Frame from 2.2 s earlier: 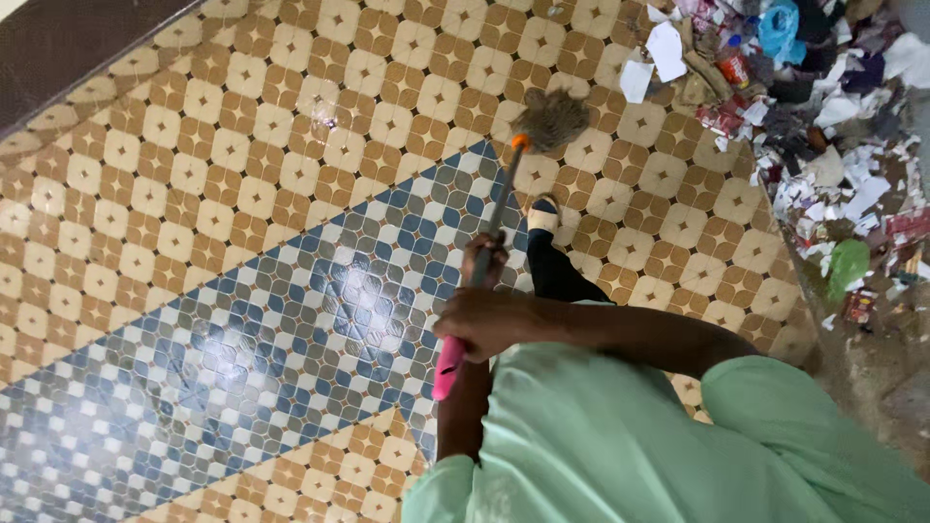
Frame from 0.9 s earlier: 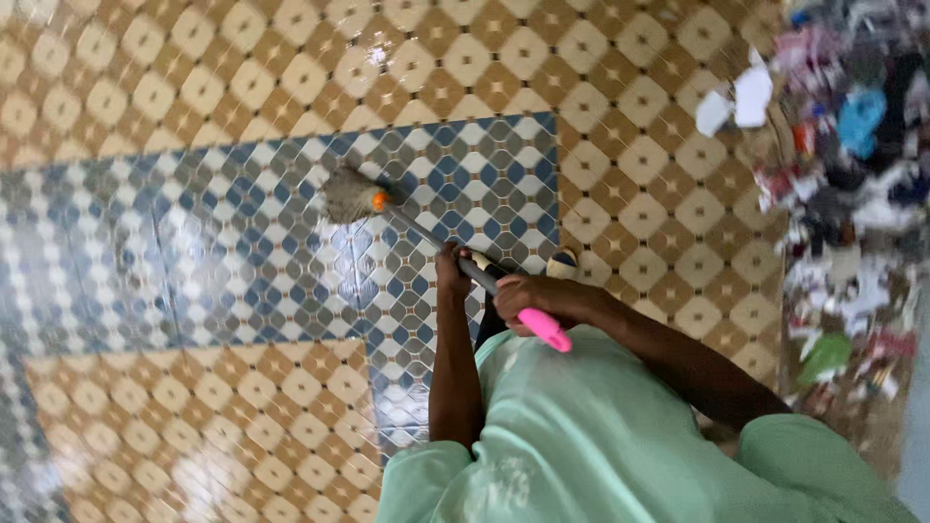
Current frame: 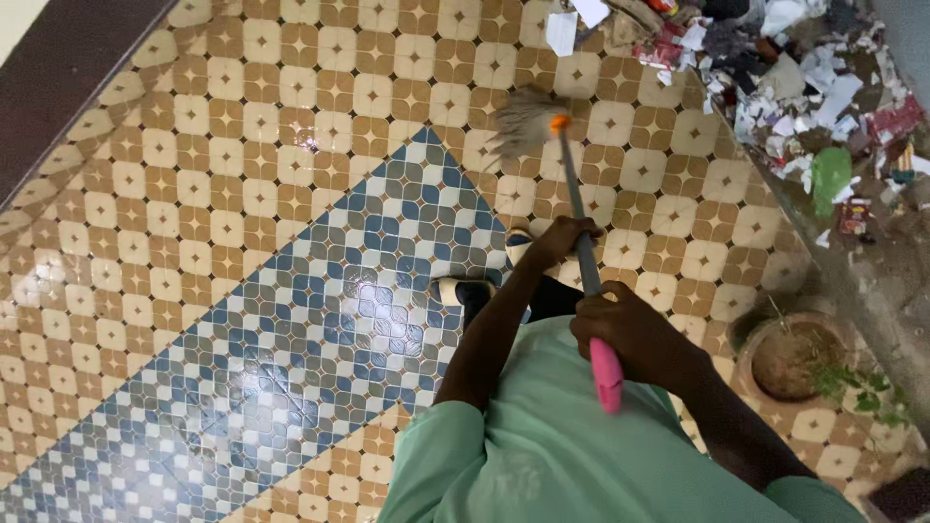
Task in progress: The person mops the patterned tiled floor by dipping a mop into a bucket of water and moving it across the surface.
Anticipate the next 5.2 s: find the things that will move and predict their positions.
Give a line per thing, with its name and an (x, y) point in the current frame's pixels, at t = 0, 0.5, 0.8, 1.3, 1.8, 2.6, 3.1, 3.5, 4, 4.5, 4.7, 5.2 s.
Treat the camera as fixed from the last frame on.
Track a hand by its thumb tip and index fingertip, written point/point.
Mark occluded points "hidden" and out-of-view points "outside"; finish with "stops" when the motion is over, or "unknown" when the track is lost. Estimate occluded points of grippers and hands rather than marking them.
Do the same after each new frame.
string mop with grey pole and pink grip: (578, 215) (499, 243) (425, 296) (328, 424) (353, 433) (550, 317) (639, 279) (534, 317) (382, 442) (360, 504) (382, 489) (503, 400)
left hand: (589, 229)/(596, 236) (522, 247)/(523, 240) (459, 288)/(455, 280) (353, 388)/(360, 379) (383, 381)/(390, 376) (584, 295)/(592, 306) (654, 273)/(655, 283) (559, 302)/(563, 300) (404, 397)/(410, 393) (383, 455)/(389, 451) (400, 434)/(406, 434) (529, 365)/(534, 357)
right hand: (583, 357)/(588, 348) (496, 370)/(488, 359) (435, 411)/(420, 405) outside (416, 512)/(404, 513) (626, 452)/(631, 446) (640, 414)/(649, 407) (522, 453)/(526, 445) outside outside outside outside

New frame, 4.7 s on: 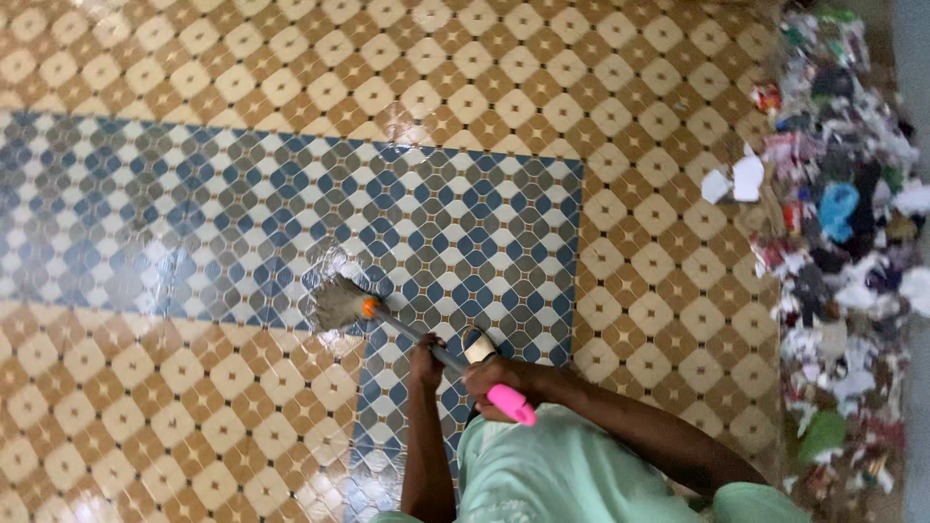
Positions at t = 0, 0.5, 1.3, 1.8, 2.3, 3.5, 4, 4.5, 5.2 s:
string mop with grey pole and pink grip: (418, 340) (589, 347) (736, 431) (595, 371) (374, 433) (625, 486) (683, 518) (488, 472) (348, 502)
left hand: (432, 327)/(438, 331) (582, 361)/(588, 360) (708, 433)/(703, 442) (594, 379)/(598, 381) (397, 410)/(407, 411) (613, 463)/(612, 454) (663, 505)/(667, 498) (516, 424)/(520, 425) (385, 442)/(396, 449)
right hand: (483, 409)/(496, 398) (651, 454)/(677, 463) (693, 514)/(715, 518) (551, 478)/(563, 463) outside outside outside outside outside

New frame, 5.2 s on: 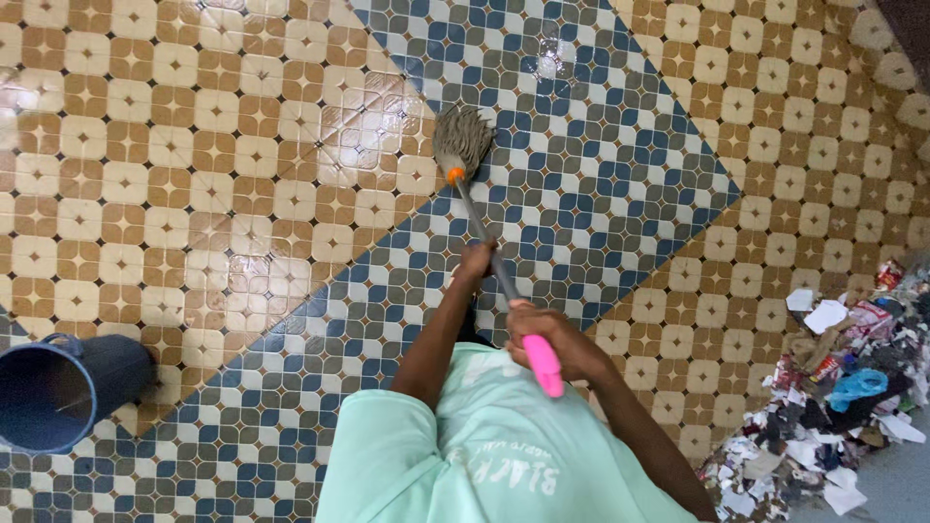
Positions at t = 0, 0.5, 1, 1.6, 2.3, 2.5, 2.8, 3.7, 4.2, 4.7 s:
string mop with grey pole and pink grip: (488, 243) (544, 321) (587, 454) (479, 363) (331, 317) (335, 328) (408, 361) outside (557, 522) (430, 413)
left hand: (497, 238)/(498, 251) (572, 319)/(562, 334) (595, 444)/(577, 449) (501, 326)/(505, 339) (360, 292)/(364, 292) (364, 300)/(370, 302) (430, 324)/(434, 329) outside (552, 497)/(546, 502) (443, 377)/(448, 379)
right hand: (511, 352)/(534, 348) (606, 461)/(620, 476) outside (424, 438)/(442, 443) (315, 476)/(339, 477) (335, 480)/(358, 484) (426, 498)/(446, 512) outside outside outside

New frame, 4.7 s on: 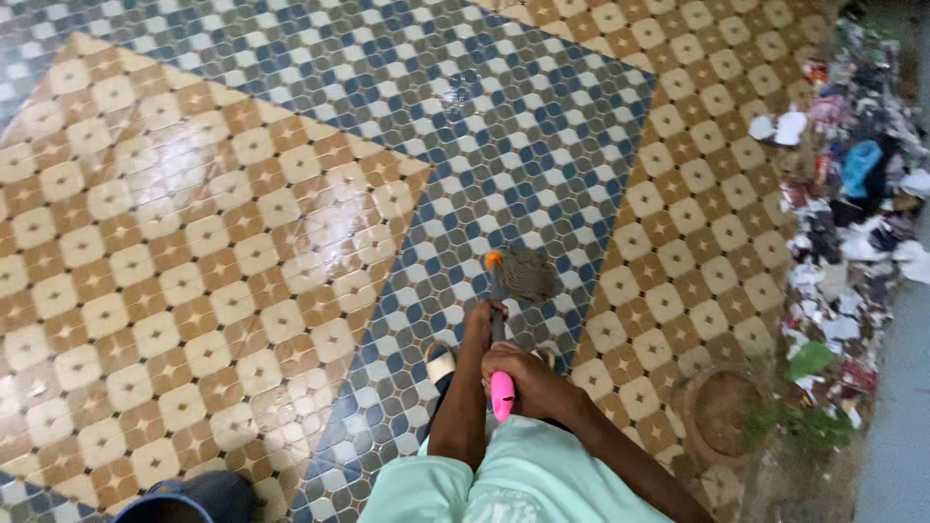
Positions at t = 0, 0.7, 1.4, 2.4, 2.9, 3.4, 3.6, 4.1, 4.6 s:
string mop with grey pole and pink grip: (497, 305) (392, 327) (567, 377) (658, 417) (514, 395) (384, 449) (387, 471) (498, 474) outside
left hand: (495, 301)/(500, 300) (408, 319)/(411, 324) (553, 376)/(554, 373) (613, 425)/(613, 420) (502, 378)/(505, 379) (408, 413)/(409, 418) (413, 431)/(415, 437) (497, 436)/(500, 445) (631, 519)/(645, 514)
right hand: (488, 399)/(494, 385) (449, 435)/(463, 423) (649, 491)/(657, 480) outside/(660, 521) outside outside outside outside outside

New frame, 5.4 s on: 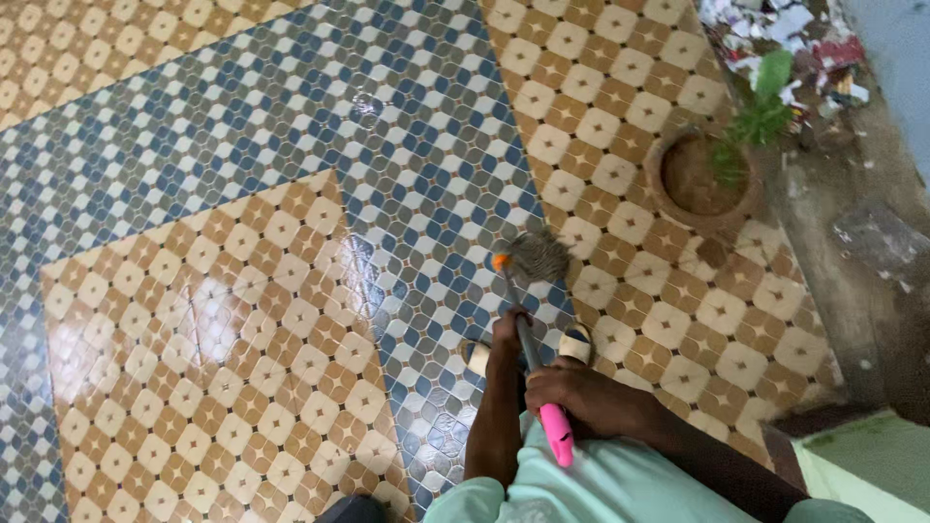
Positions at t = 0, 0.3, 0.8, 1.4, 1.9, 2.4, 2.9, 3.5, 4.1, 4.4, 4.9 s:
string mop with grey pole and pink grip: (517, 309) (416, 332) (392, 377) (521, 334) (674, 294) (623, 306) (443, 406) (414, 464) (651, 401) (758, 402) (744, 416)
left hand: (521, 301)/(525, 302) (429, 315)/(439, 317) (419, 354)/(431, 363) (547, 339)/(540, 314) (686, 328)/(675, 314) (624, 314)/(623, 329) (464, 389)/(474, 393) (436, 431)/(440, 434) (633, 394)/(630, 396) (726, 396)/(726, 400) (718, 421)/(720, 428)
right hand: (552, 431)/(546, 418) (483, 433)/(491, 421) (462, 431)/(470, 416) (597, 394)/(611, 383) (719, 435)/(730, 430) (625, 449)/(628, 430) outside outside outside outside outside

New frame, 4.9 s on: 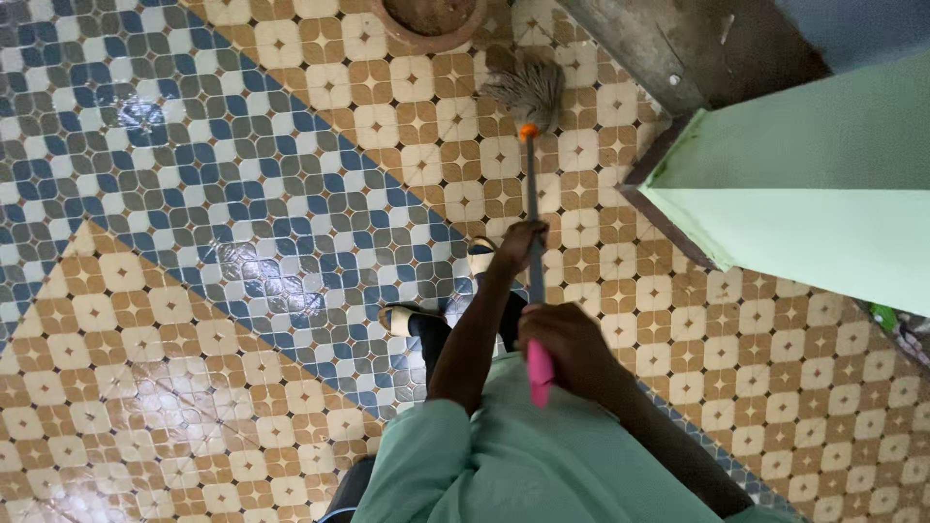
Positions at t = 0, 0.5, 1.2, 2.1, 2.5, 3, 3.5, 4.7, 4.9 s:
string mop with grey pole and pink grip: (533, 218) (398, 286) (270, 456) (358, 344) (483, 253) (500, 243) (363, 350) (400, 396) (479, 361)
left hand: (544, 226)/(549, 231) (422, 275)/(432, 275) (317, 388)/(330, 386) (384, 286)/(398, 290) (509, 231)/(510, 236) (505, 253)/(508, 239) (395, 343)/(398, 349) (401, 342)/(405, 336) (465, 310)/(472, 314)
right hand: (527, 361)/(528, 346) (401, 453)/(378, 437) outside (410, 419)/(415, 412) (538, 392)/(538, 373) (468, 377)/(465, 362) (352, 493)/(339, 489) (460, 493)/(469, 483) (546, 492)/(557, 482)

